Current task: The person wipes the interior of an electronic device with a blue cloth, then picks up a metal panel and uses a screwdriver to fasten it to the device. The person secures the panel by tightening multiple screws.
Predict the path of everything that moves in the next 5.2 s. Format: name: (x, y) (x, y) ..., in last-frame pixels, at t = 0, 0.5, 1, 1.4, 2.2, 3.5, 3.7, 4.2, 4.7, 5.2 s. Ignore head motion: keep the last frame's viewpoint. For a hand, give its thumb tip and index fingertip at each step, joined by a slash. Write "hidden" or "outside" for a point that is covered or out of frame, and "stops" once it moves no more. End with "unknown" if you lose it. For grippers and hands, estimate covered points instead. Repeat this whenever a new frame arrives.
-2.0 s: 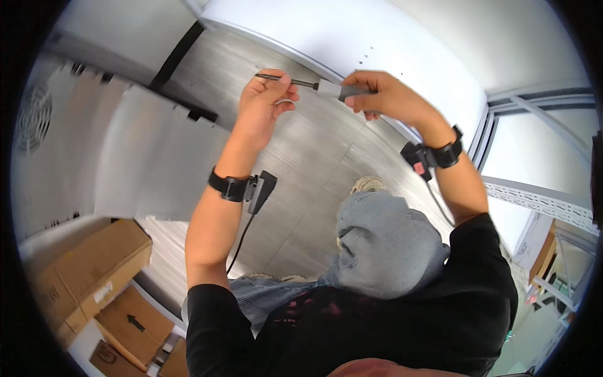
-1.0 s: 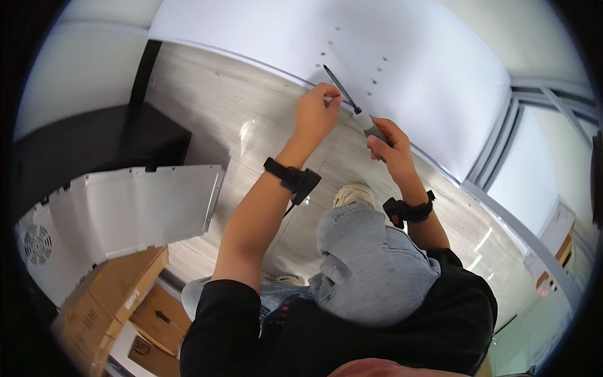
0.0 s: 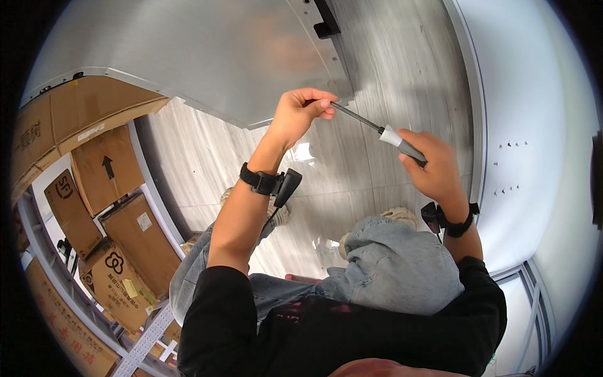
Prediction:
gray and white screwdriver: (388, 135) (357, 134) (329, 94) (315, 82) (314, 82) (315, 79) stops
small metal screw: (331, 103) (311, 111) (304, 61) (305, 44) (311, 44) (309, 41) hidden hidden hidden hidden
left hand: (327, 99)/(333, 98) (308, 109)/(307, 99) (303, 60)/(303, 55) (301, 44)/(305, 43) (308, 44)/(308, 44) stops
right hand: (405, 157)/(402, 134) (374, 153)/(377, 138) (335, 115)/(340, 109) (315, 99)/(321, 95) (311, 96)/(316, 94) (319, 97)/(321, 100) (318, 99)/(321, 103) (319, 98)/(321, 104) (322, 97)/(315, 105) (319, 95)/(316, 104)

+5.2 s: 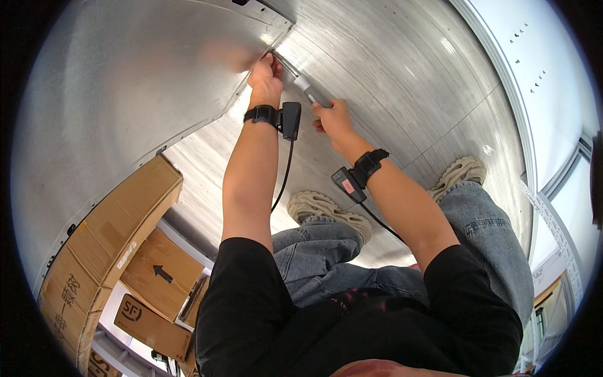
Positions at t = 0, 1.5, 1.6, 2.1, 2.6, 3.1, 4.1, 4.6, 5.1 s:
gray and white screwdriver: (301, 82) (302, 79) (301, 79) (301, 78) (297, 78) (315, 86) (549, 118) (540, 94) (441, 32)
small metal screw: (544, 73) (544, 73) (544, 73) (544, 73) (544, 73) (544, 73) (541, 69) (549, 52) outside
left hand: (270, 55)/(269, 53) (270, 54)/(269, 53) (270, 55)/(269, 54) (269, 54)/(269, 53) (268, 55)/(268, 53) (267, 57)/(269, 53) (534, 65)/(531, 55) (538, 39)/(537, 42) outside
right hand: (316, 97)/(319, 106) (323, 90)/(321, 108) (323, 91)/(320, 109) (320, 90)/(319, 106) (317, 87)/(311, 104) (326, 95)/(324, 107) (545, 126)/(538, 124) (539, 111)/(532, 105) (461, 63)/(455, 47)

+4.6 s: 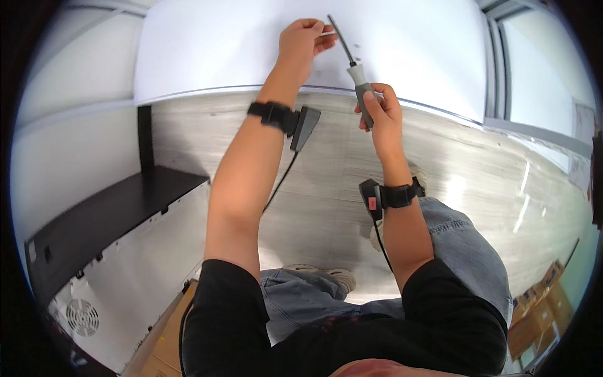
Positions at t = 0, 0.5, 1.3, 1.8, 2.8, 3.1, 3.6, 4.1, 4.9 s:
gray and white screwdriver: (356, 74) (222, 171) (176, 243) (160, 244) (151, 249) (147, 246) (145, 250) (151, 249) (158, 245)
small metal screw: (322, 28) (155, 178) (132, 251) (115, 249) hidden hidden hidden hidden hidden
left hand: (316, 26)/(322, 26) (166, 161)/(169, 159) (138, 230)/(141, 228) (124, 229)/(125, 224) (125, 234)/(127, 226) (123, 233)/(125, 226) (122, 231)/(128, 229) (127, 237)/(121, 221) (124, 236)/(120, 221)
right hand: (364, 92)/(363, 90) (238, 179)/(237, 166) (197, 250)/(183, 239) (182, 265)/(169, 256) (180, 277)/(158, 258) (178, 270)/(160, 253) (172, 283)/(166, 266) (170, 272)/(199, 265) (181, 258)/(205, 259)

